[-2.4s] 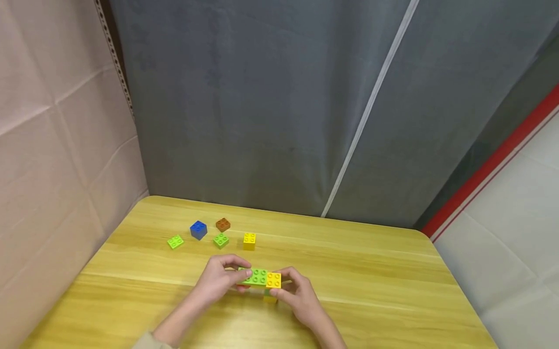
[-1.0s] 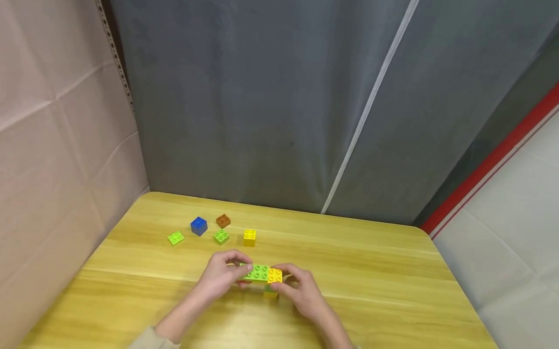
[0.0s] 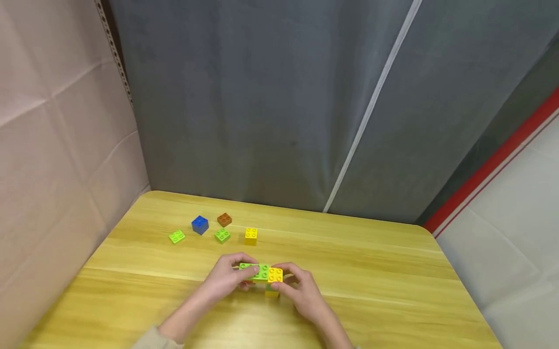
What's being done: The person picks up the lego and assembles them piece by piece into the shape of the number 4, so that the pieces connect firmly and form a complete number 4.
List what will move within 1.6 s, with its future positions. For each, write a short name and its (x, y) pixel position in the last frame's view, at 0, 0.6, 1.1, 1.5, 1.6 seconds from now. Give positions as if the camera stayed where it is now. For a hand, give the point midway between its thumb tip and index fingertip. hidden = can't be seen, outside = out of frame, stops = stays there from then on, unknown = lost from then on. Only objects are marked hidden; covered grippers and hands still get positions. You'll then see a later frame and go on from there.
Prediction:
left hand: (257, 269) (259, 270) (247, 265) (200, 253) (187, 244)

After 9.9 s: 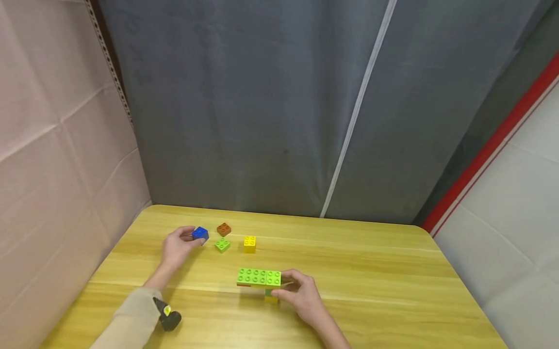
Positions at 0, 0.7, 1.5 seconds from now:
blue square brick: (201, 235) (201, 235) (219, 242)
left hand: (196, 235) (198, 236) (216, 240)

